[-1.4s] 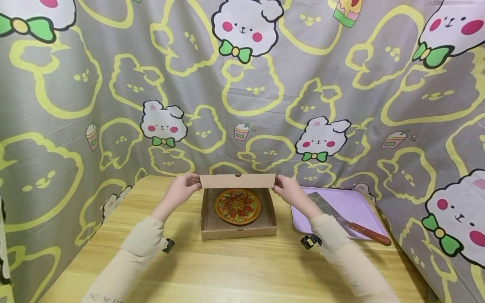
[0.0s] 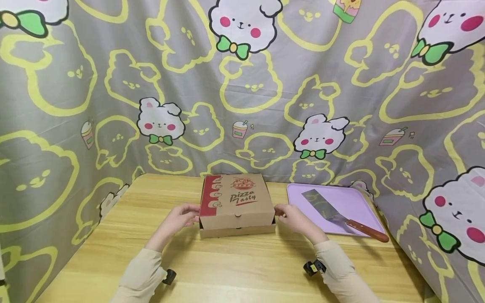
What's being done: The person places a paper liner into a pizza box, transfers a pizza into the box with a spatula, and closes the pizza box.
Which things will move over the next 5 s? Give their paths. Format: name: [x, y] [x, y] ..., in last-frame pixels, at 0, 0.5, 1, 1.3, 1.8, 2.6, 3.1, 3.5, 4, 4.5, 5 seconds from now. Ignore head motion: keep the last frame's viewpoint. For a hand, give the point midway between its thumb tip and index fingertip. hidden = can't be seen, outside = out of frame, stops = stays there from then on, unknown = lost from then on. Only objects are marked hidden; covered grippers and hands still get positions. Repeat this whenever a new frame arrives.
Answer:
left hand: [197, 213] [194, 212] [198, 222] [200, 225] [200, 224] [201, 223] [201, 224] [200, 225] [198, 212] [200, 214] [201, 216]

